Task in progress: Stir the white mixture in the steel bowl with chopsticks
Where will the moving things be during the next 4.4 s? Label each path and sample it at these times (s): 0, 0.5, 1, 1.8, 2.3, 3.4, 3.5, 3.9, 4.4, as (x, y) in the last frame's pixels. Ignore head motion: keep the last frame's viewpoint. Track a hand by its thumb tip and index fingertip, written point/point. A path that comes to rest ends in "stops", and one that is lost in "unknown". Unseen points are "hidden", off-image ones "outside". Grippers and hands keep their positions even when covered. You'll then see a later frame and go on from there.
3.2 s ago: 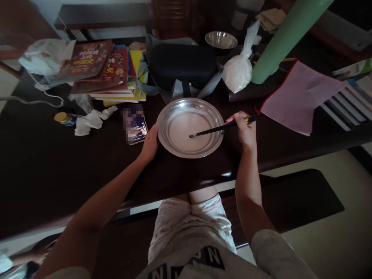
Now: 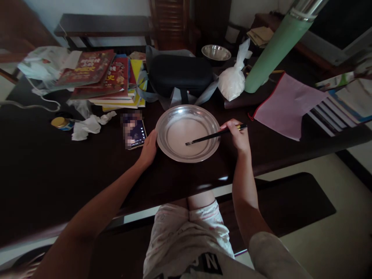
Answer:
pair of black chopsticks: (216, 135) (213, 131) (218, 132) (211, 133) (209, 124) (220, 128) (220, 129) (215, 134) (217, 131)
right hand: (226, 121)/(220, 128) (225, 121)/(220, 129) (230, 119)/(224, 128) (222, 121)/(219, 130) (219, 112)/(216, 122) (232, 114)/(226, 126) (231, 115)/(225, 126) (228, 121)/(223, 132) (228, 122)/(224, 132)

